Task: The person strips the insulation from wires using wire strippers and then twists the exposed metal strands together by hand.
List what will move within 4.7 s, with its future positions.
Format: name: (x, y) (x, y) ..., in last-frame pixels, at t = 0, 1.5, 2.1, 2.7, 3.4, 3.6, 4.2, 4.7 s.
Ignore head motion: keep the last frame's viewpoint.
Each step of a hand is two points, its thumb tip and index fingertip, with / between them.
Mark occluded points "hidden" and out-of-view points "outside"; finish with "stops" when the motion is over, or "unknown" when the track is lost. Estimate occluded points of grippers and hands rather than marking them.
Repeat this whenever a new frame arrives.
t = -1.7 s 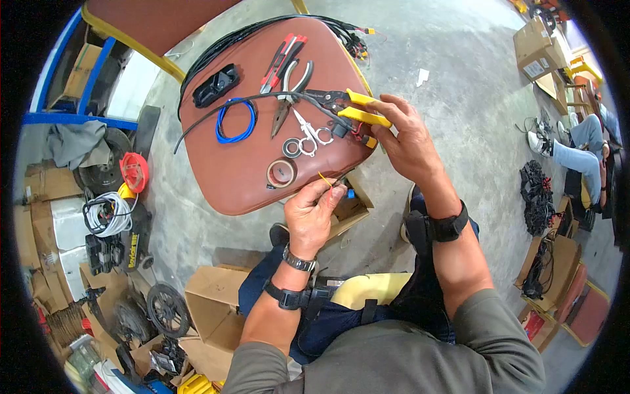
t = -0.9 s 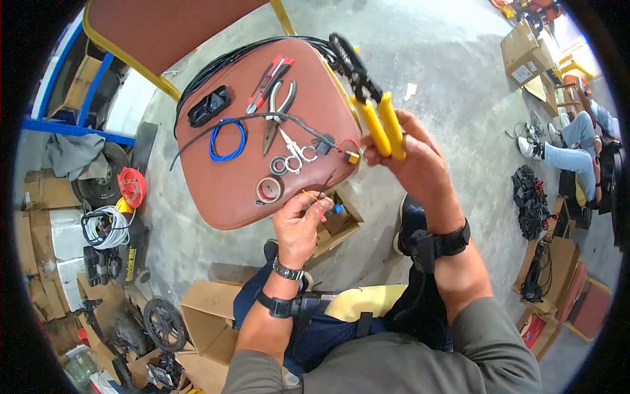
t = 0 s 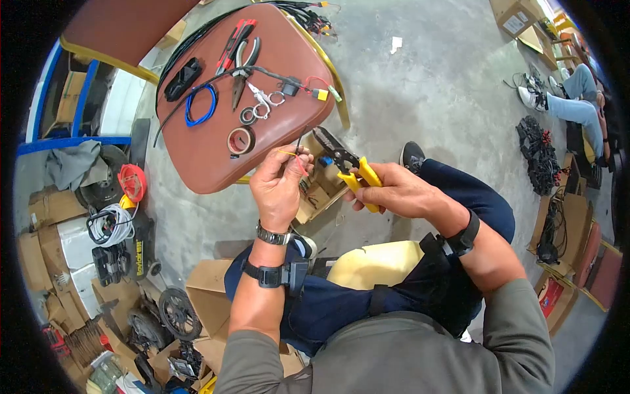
yellow-handled wire strippers: (350, 165) (330, 173) (330, 173) (331, 175) (330, 173) stops
short cable with yellow, red and black wires: (298, 158) (297, 166) (300, 167) (299, 167) (296, 165) (296, 165) (296, 166) (295, 171)
left hand: (301, 158)/(299, 148) (300, 168)/(295, 168) (303, 169)/(298, 169) (303, 169)/(296, 167) (299, 167)/(291, 166) stops
right hand: (355, 195)/(352, 194) (340, 196)/(349, 188) (340, 195)/(345, 183) (342, 196)/(340, 176) (344, 194)/(340, 173) (344, 193)/(339, 172) (345, 194)/(340, 172) (355, 179)/(341, 152)

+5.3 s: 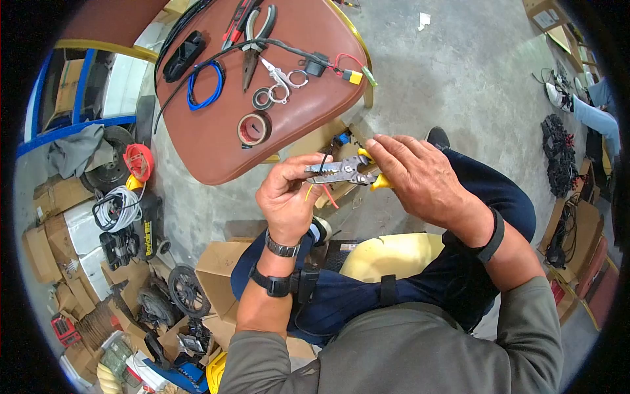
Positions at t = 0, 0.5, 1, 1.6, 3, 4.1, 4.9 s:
short cable with yellow, red and black wires: (319, 180) (322, 180) (322, 179) (323, 180) (321, 168) (313, 158) (307, 168)
left hand: (327, 180)/(310, 173) (328, 179)/(314, 172) (327, 176)/(316, 166) (331, 179)/(321, 163) (329, 167)/(320, 158) (317, 158)/(310, 152) (325, 173)/(327, 160)
right hand: (393, 173)/(375, 141) (394, 170)/(378, 138) (394, 169)/(373, 139) (395, 169)/(374, 140) (392, 170)/(375, 142) (367, 182)/(367, 160) (375, 163)/(358, 130)

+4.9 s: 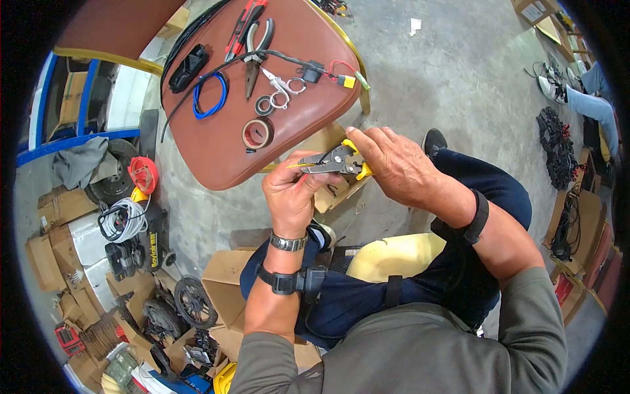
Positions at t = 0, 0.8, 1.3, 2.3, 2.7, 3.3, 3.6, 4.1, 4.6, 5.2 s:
short cable with yellow, red and black wires: (308, 166) (299, 156) (298, 159) (296, 163) stops
left hand: (325, 170)/(326, 159) (307, 159)/(306, 152) (306, 163)/(305, 148) (311, 169)/(315, 151) stops

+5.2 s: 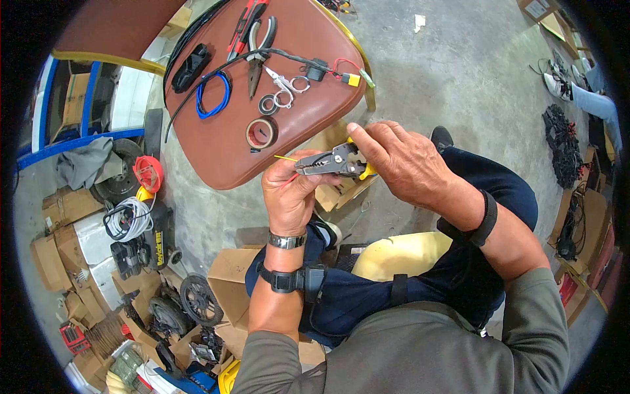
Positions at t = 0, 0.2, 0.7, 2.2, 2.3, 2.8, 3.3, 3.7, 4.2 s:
yellow-handled wire strippers: (355, 160) (355, 159) (356, 160) (357, 158) (360, 159) (367, 168) (369, 174) stops
short cable with yellow, red and black wires: (300, 165) (300, 166) (302, 166) (306, 164) (312, 167) (332, 188) (341, 198) (345, 204) (348, 199)
left hand: (314, 172)/(318, 152) (314, 173)/(317, 152) (319, 174)/(321, 153) (320, 171)/(325, 155) (326, 176)/(332, 163) (335, 201)/(337, 190) (341, 212)/(348, 204) (345, 223)/(351, 213) (347, 216)/(354, 211)
right hand: (379, 158)/(355, 126) (380, 157)/(353, 124) (380, 160)/(353, 126) (373, 164)/(359, 138) (375, 162)/(361, 136) (376, 151)/(369, 139) (375, 152)/(368, 141) stops

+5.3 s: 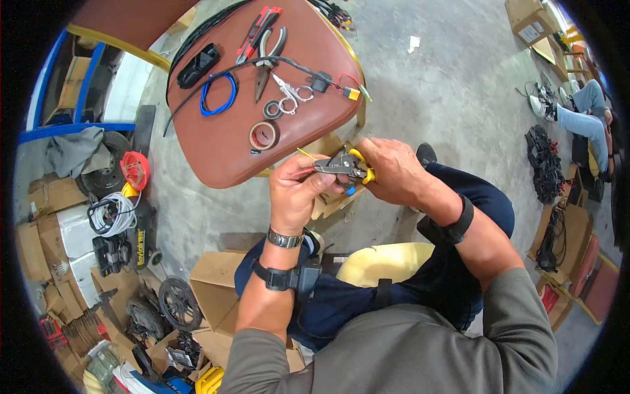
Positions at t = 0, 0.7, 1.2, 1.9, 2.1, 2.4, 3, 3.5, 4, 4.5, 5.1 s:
short cable with yellow, red and black wires: (316, 165) (318, 167) (317, 162) (324, 154) (326, 153) (323, 156) (316, 153) (323, 157) stops
left hand: (331, 174)/(328, 160) (335, 171)/(329, 167) (332, 166)/(324, 162) (332, 158)/(325, 152) (332, 157)/(328, 153) (329, 160)/(327, 155) (324, 155)/(317, 157) (330, 158)/(323, 157) (333, 162)/(327, 159) (333, 161)/(326, 160) (338, 163)/(326, 160)
right hand: (366, 176)/(365, 157) (363, 181)/(366, 163) (360, 179)/(363, 161) (363, 190)/(365, 167) (365, 190)/(368, 167) (363, 192)/(362, 165) (353, 188)/(354, 165) stops

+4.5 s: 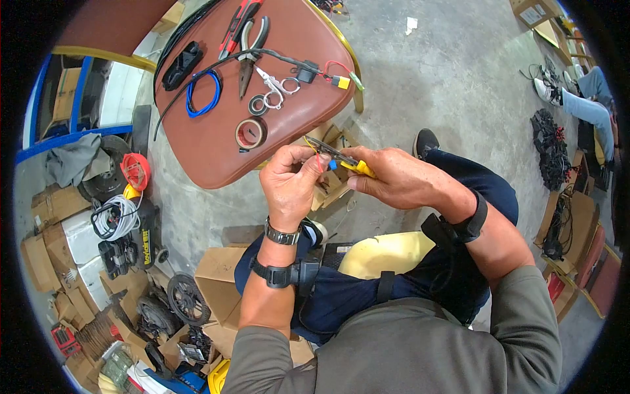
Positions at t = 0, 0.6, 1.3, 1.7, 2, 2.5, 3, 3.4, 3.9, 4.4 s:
short cable with yellow, red and black wires: (317, 154) (316, 155) (301, 159) (299, 161) (294, 166) (294, 165) (295, 166) (299, 162) (301, 162) (300, 174)
left hand: (324, 157)/(316, 156) (329, 159)/(316, 156) (325, 156)/(302, 162) (322, 155)/(301, 166) (324, 153)/(295, 169) (322, 150)/(292, 173) (325, 151)/(298, 173) (316, 149)/(315, 160) (317, 152)/(315, 162) (315, 162)/(314, 170)
right hand: (352, 184)/(350, 159) (352, 183)/(349, 158) (340, 181)/(346, 161) (339, 181)/(347, 162) (338, 178)/(345, 160) (337, 176)/(345, 158) (337, 180)/(347, 168) (344, 175)/(350, 158) (347, 180)/(348, 152) (346, 184)/(347, 162)

